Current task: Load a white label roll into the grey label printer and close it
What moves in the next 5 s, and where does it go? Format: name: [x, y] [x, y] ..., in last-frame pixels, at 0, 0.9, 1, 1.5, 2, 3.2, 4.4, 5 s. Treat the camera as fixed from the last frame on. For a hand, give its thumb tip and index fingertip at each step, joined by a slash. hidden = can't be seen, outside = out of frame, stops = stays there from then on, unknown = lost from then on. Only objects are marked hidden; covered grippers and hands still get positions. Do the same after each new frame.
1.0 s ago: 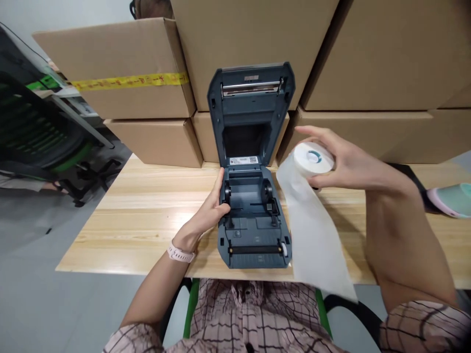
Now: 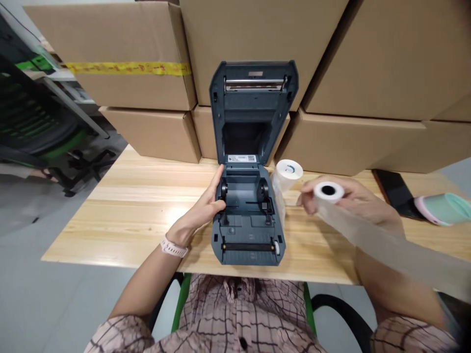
grey label printer: [246, 167] [244, 168] [244, 167] [243, 167] [244, 168] [253, 175] [251, 209] [246, 208]
small white paper roll with black core: [327, 195] [246, 205] [244, 195] [243, 198] [243, 198] [243, 198] hidden hidden
left hand: [225, 205]/[224, 164] [230, 205]/[224, 164] [231, 204]/[224, 164] [232, 205]/[224, 163] [238, 203]/[224, 163] [235, 317]/[258, 289] [246, 272]/[241, 312] [204, 262]/[208, 275]
right hand: [319, 201]/[290, 192] [259, 256]/[253, 234] [257, 262]/[251, 234] [250, 296]/[232, 249] [260, 272]/[243, 262] [342, 50]/[275, 55] [274, 255]/[252, 230] [253, 251]/[248, 230]

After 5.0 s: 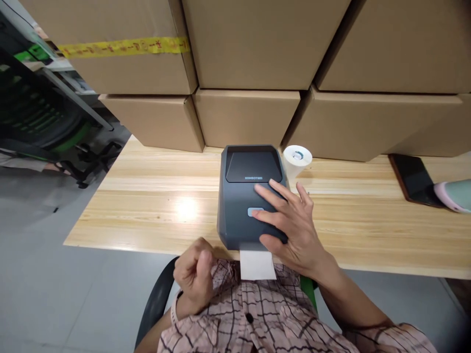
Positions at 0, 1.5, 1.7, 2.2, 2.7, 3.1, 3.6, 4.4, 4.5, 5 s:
grey label printer: [252, 196] [249, 158] stops
large white label roll: [296, 161] [296, 161] [296, 161] [296, 161] [296, 161] [294, 163] [274, 154] [249, 182] stops
small white paper roll with black core: hidden [244, 185] [247, 185] [323, 180] [309, 187] stops
left hand: [211, 248]/[215, 261] [226, 194]/[223, 151] [227, 194]/[224, 152] [228, 194]/[225, 154] [228, 193]/[226, 156] [228, 194]/[227, 154] [227, 194]/[224, 154] [228, 194]/[227, 156] [228, 193]/[227, 156] [244, 201]/[247, 166]
right hand: [260, 239]/[254, 218] [247, 190]/[236, 186] [253, 191]/[233, 186] [301, 192]/[276, 168] [316, 191]/[302, 173] [294, 176]/[281, 153] [275, 173]/[262, 154] [258, 247]/[239, 217] [258, 254]/[240, 219] [272, 294]/[245, 241]

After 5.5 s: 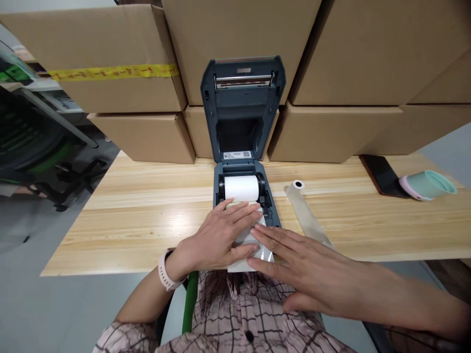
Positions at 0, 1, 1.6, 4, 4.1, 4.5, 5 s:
grey label printer: [240, 165] [245, 199] [243, 199] [246, 206] [247, 205] [245, 181] [242, 167]
left hand: [257, 249]/[264, 214] [205, 266]/[200, 236] [234, 226]/[209, 190] unknown
right hand: [283, 311]/[250, 262] [286, 254]/[250, 214] [262, 260]/[249, 220] [289, 248]/[279, 211] [289, 252]/[281, 209] [274, 182]/[288, 128] [259, 125]/[289, 60]

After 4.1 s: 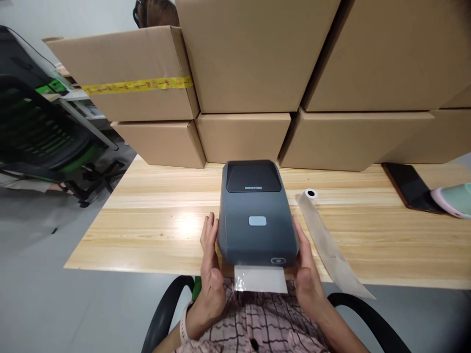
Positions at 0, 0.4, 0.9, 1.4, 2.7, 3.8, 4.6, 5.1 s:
grey label printer: [255, 212] [252, 190] [250, 172] stops
large white label roll: hidden [249, 197] [249, 197] [246, 196] [290, 174] stops
small white paper roll with black core: [311, 196] [311, 196] [311, 196] hidden [305, 202] [249, 200] stops
left hand: [216, 263]/[215, 221] [211, 197]/[205, 167] [232, 208]/[228, 171] [225, 207]/[223, 176] [225, 207]/[225, 174] [229, 206]/[224, 175] [239, 203]/[224, 175] [238, 211]/[226, 180]
right hand: [299, 266]/[291, 220] [284, 193]/[300, 139] [270, 133]/[302, 70] [249, 210]/[224, 176] [307, 212]/[297, 205] [265, 300]/[248, 239] [273, 262]/[240, 244] [337, 186]/[313, 157]

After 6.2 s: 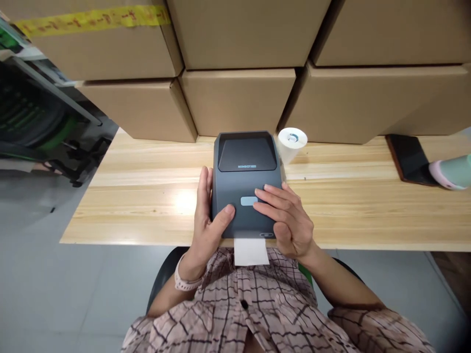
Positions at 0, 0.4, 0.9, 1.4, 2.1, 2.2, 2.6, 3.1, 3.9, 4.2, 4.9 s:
grey label printer: [247, 184] [250, 190] [248, 189] [250, 182] [243, 141] [243, 144] [243, 142] [243, 144] [242, 143] [240, 142] [236, 143]
large white label roll: [291, 144] [291, 144] [291, 144] [291, 144] [291, 144] [291, 144] [291, 144] [291, 144] [286, 143] [283, 140] [238, 169]
small white paper roll with black core: [242, 175] [242, 175] [242, 175] [242, 175] [242, 175] [242, 175] [240, 175] [315, 159] [313, 167] stops
left hand: [232, 204]/[207, 169] [222, 238]/[226, 264] [242, 249]/[231, 273] [196, 194]/[196, 179] [234, 178]/[219, 147] [234, 178]/[219, 148] [223, 181]/[209, 146] [225, 180]/[213, 146] stops
right hand: [279, 225]/[253, 203] [283, 225]/[252, 203] [256, 227]/[246, 204] [288, 250]/[311, 193] [271, 78]/outside [263, 107]/[256, 62] [246, 171]/[238, 173] [302, 171]/[288, 152] [282, 148]/[279, 135] [270, 160]/[259, 132] [240, 198]/[228, 177]

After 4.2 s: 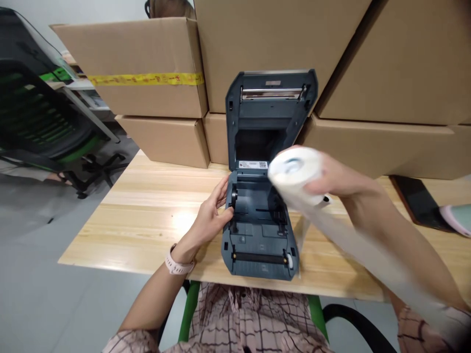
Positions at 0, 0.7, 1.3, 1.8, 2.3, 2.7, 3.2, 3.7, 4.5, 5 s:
grey label printer: [257, 176] [254, 177] [256, 178] [261, 179] [264, 205] [267, 224] [261, 222] [262, 226] [259, 219] [260, 221]
large white label roll: [296, 176] [251, 199] [256, 200] [256, 200] [256, 200] hidden hidden hidden hidden hidden
left hand: [236, 209]/[230, 173] [236, 209]/[230, 173] [237, 207]/[232, 176] [273, 298]/[281, 244] [258, 295]/[278, 291] [254, 312]/[246, 286] [248, 247]/[219, 203] [238, 287]/[238, 304] [237, 268]/[218, 230] [225, 273]/[219, 231]
right hand: [285, 196]/[274, 168] [254, 231]/[242, 207] [260, 288]/[251, 252] [322, 239]/[307, 233] unknown

